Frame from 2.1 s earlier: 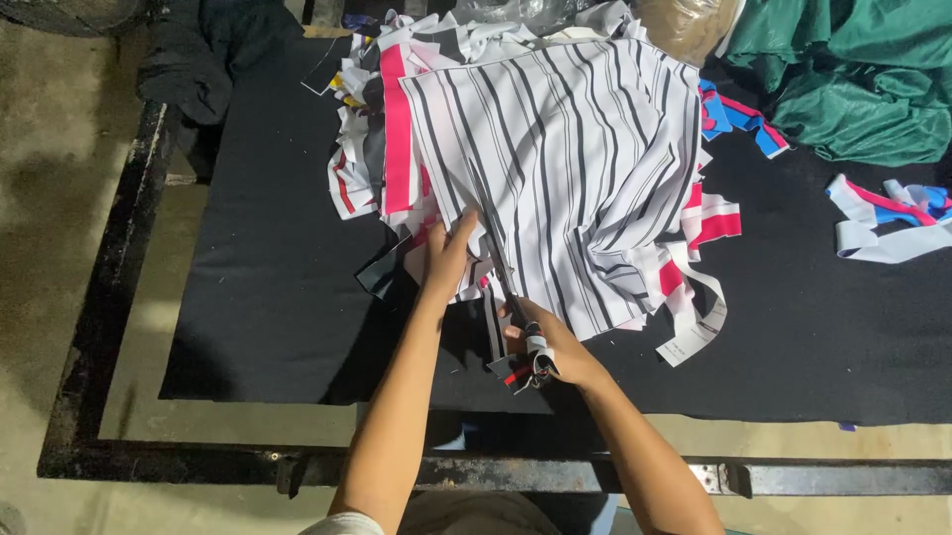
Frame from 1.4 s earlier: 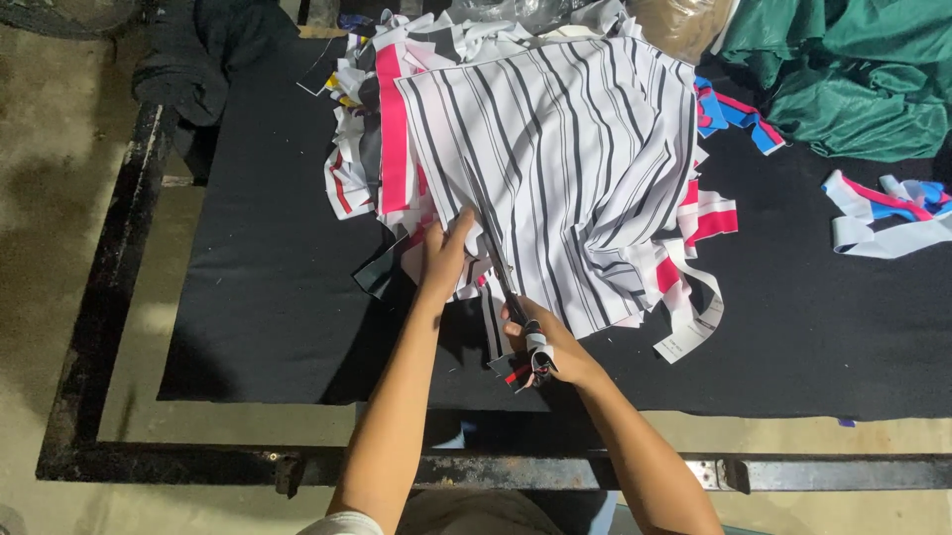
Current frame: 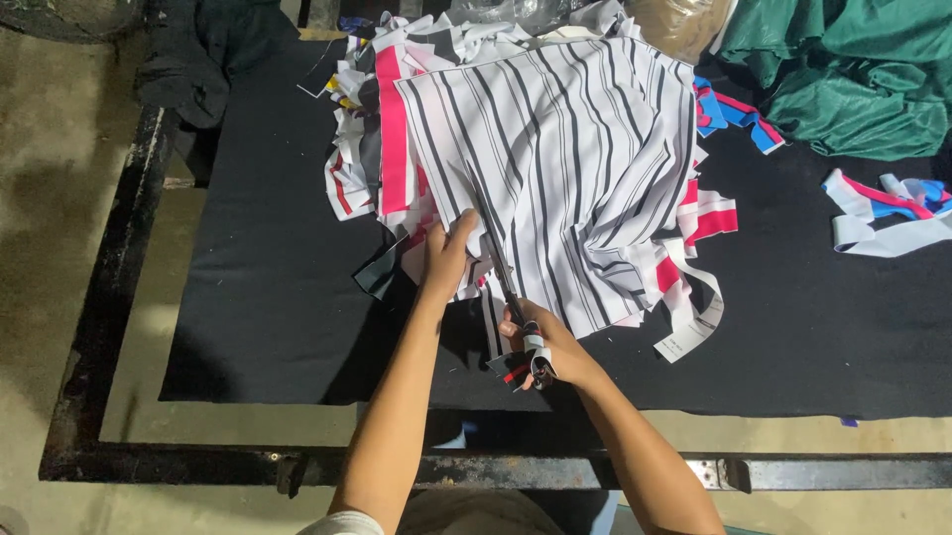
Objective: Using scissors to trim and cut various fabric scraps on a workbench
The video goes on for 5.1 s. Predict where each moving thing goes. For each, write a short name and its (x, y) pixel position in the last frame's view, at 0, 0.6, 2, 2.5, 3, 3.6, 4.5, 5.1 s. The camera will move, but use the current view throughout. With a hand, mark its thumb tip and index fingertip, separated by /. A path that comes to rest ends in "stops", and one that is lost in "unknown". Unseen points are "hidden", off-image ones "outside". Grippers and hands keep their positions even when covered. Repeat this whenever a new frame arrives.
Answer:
large scissors with wrapped handles: (509, 293) (504, 287) (500, 273) (507, 272) (513, 269) (516, 272) (711, 257) (699, 259)
left hand: (471, 214)/(471, 231) (466, 217)/(464, 231) (478, 209)/(480, 230) (477, 212)/(479, 233) (479, 218)/(480, 236) (479, 219)/(479, 238) (453, 209)/(446, 212) (472, 208)/(460, 206)
right hand: (501, 321)/(502, 327) (496, 308)/(498, 315) (495, 301)/(494, 305) (501, 293)/(500, 301) (500, 296)/(501, 304) (498, 296)/(501, 306) (668, 279)/(694, 268) (679, 294)/(696, 282)

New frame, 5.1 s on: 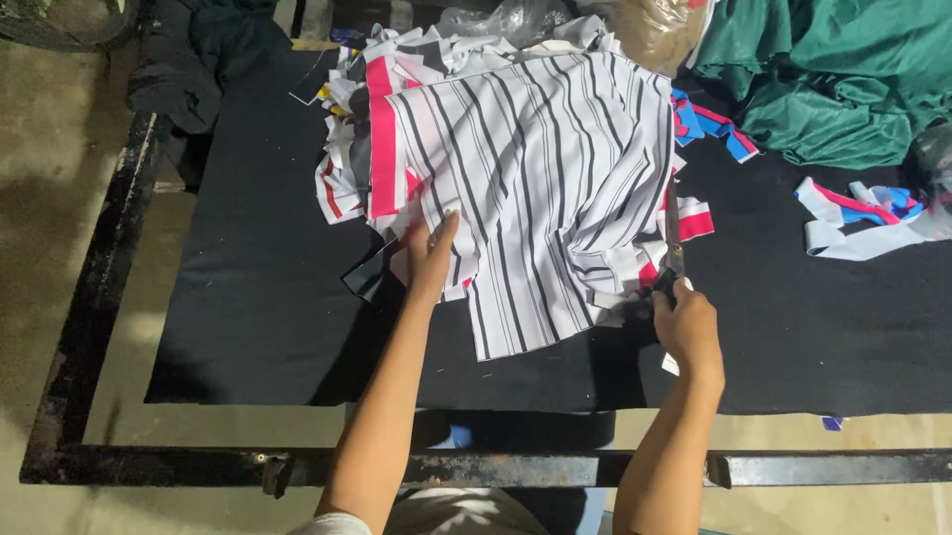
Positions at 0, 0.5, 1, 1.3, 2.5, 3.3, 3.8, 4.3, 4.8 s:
white fabric with black stripes: (533, 189) (533, 188) (544, 194) (539, 198) (550, 197) (543, 208) (642, 255) outside (570, 173)
large scissors with wrapped handles: (674, 259) (690, 276) stops
left hand: (460, 212)/(449, 211) (440, 213)/(432, 204) (450, 212)/(445, 212) (443, 215)/(440, 211) (493, 256)/(475, 237) (471, 232)/(449, 213) (463, 161)/(462, 136) outside (475, 206)/(454, 198)
right hand: (661, 297)/(677, 286) (572, 291)/(586, 273) (586, 277)/(602, 271) (620, 274)/(630, 274) (608, 298)/(599, 258) (676, 273)/(708, 260) (884, 203)/(898, 138) outside (661, 207)/(672, 205)

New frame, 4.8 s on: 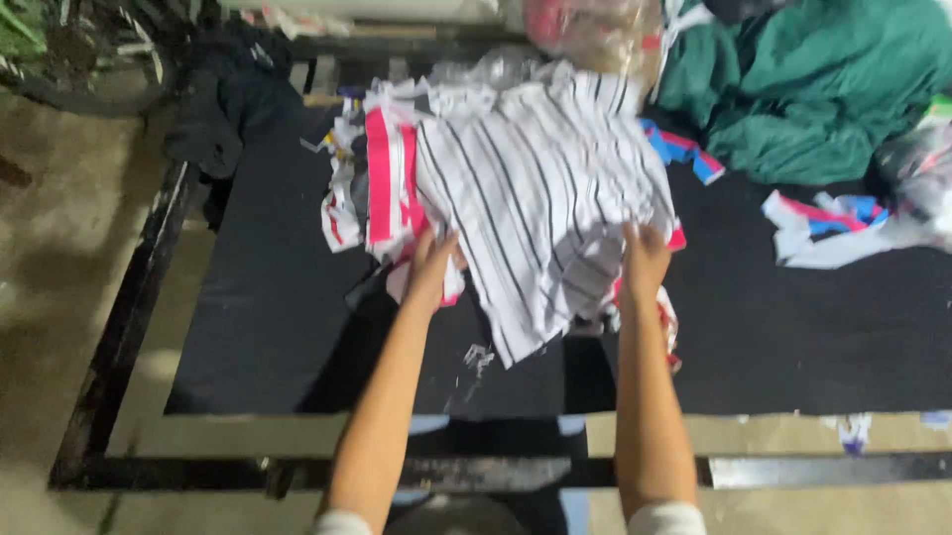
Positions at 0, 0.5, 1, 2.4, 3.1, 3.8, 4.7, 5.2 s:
large scissors with wrapped handles: (666, 324) (666, 324) (666, 324) (666, 324) (666, 324) hidden (624, 291) (655, 265)
left hand: (458, 232)/(442, 227) (443, 230)/(425, 227) (447, 236)/(437, 229) (435, 245)/(427, 234) (426, 241)/(431, 248) (431, 227)/(420, 233) (447, 235)/(436, 226) (431, 235)/(425, 229)
right hand: (626, 226)/(639, 225) (591, 264)/(626, 243) (440, 388)/(430, 394) (418, 514)/(415, 515) (494, 431)/(481, 407) (621, 282)/(627, 268) (632, 315)/(653, 299) (663, 273)/(698, 257)

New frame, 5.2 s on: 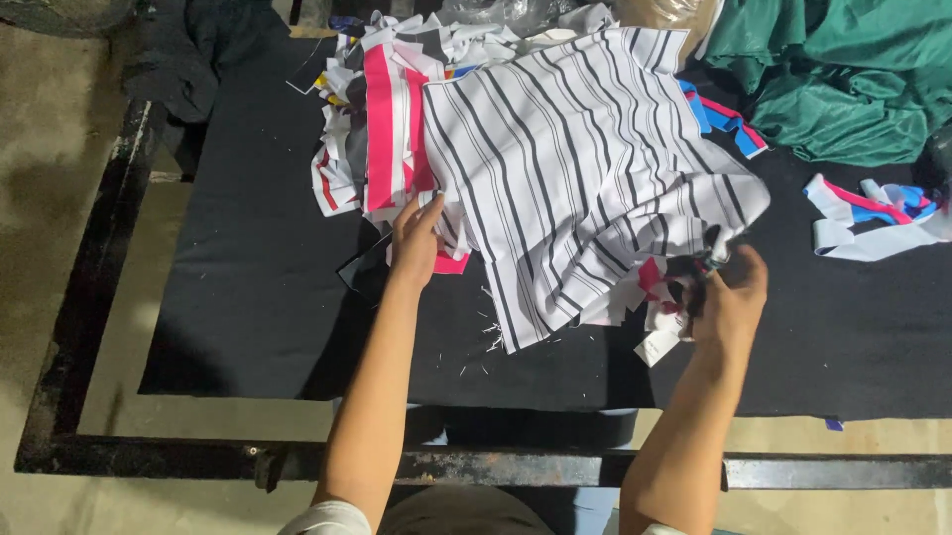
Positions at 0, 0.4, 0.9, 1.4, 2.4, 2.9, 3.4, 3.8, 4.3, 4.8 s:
large scissors with wrapped handles: (710, 260) (712, 237) (570, 256) (544, 288) (512, 304) (501, 274) stops
left hand: (441, 202)/(433, 194) (443, 189)/(424, 196) (460, 201)/(450, 189) (456, 193)/(445, 182) (441, 197)/(423, 188) (450, 201)/(432, 191) stops
right hand: (702, 259)/(743, 243) (687, 250)/(691, 241) (547, 332)/(533, 268) (550, 316)/(527, 322) (516, 338)/(504, 338) (501, 304)/(492, 307) (502, 312)/(497, 315) (500, 316)/(495, 312) (497, 312)/(494, 317) (495, 310)/(497, 331)

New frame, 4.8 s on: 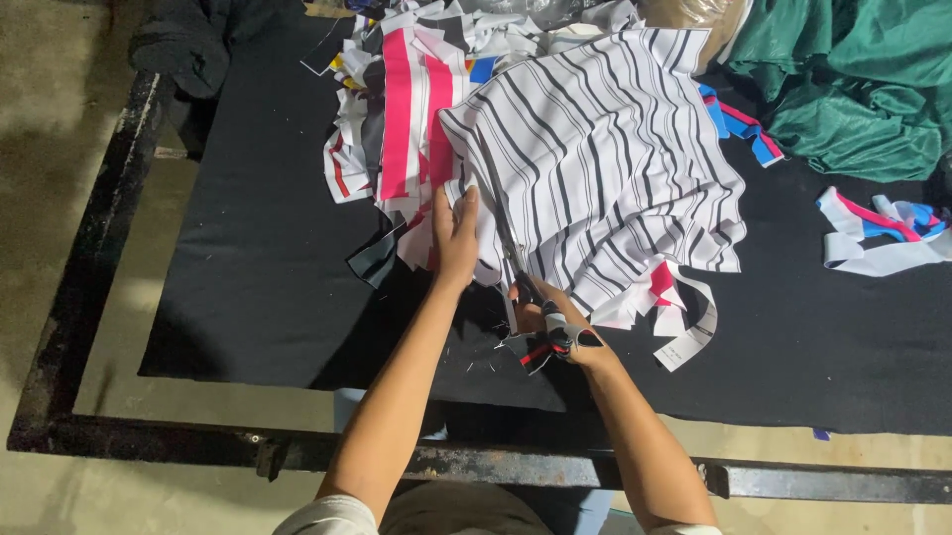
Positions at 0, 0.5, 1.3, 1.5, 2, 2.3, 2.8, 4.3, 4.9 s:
large scissors with wrapped handles: (521, 278) (519, 277) (524, 279) (524, 278) (526, 277) (527, 277) (618, 297) (639, 243) (679, 232)
left hand: (470, 193)/(462, 184) (469, 196)/(460, 186) (468, 196)/(462, 188) (469, 198)/(462, 190) (469, 199)/(460, 190) (470, 198)/(461, 188) (455, 192)/(428, 189) (470, 194)/(440, 170) (485, 199)/(459, 171)
right hand: (512, 306)/(512, 328) (511, 311)/(511, 319) (508, 308)/(510, 313) (509, 309)/(511, 312) (513, 307)/(519, 317) (512, 308)/(522, 318) (606, 338)/(600, 294) (608, 262)/(648, 235) (647, 241)/(676, 228)

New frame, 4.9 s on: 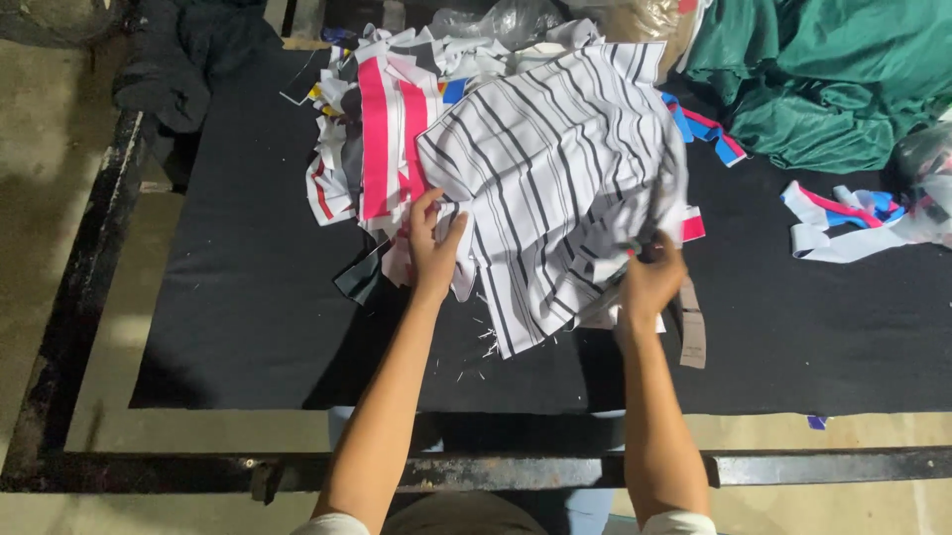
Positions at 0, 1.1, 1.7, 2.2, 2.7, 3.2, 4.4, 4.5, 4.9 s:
white fabric with black stripes: (553, 186) (545, 194) (545, 196) (548, 195) (541, 229) (538, 245) (547, 294) stops
large scissors with wrapped handles: (652, 235) (670, 253) (669, 249) (673, 257) stops
left hand: (463, 215)/(438, 191) (488, 230)/(465, 197) (461, 223)/(444, 197) (459, 223)/(451, 198) (449, 220)/(432, 201) (460, 232)/(442, 206) (465, 226)/(467, 223) (474, 229)/(472, 223) (458, 223)/(456, 210)
right hand: (622, 245)/(648, 231) (665, 291)/(673, 285) (651, 269)/(673, 253) (573, 271)/(569, 264) (580, 280)/(592, 255) (581, 288)/(589, 272) (597, 272)/(618, 268) (596, 275)/(613, 272) (611, 258)/(617, 257)

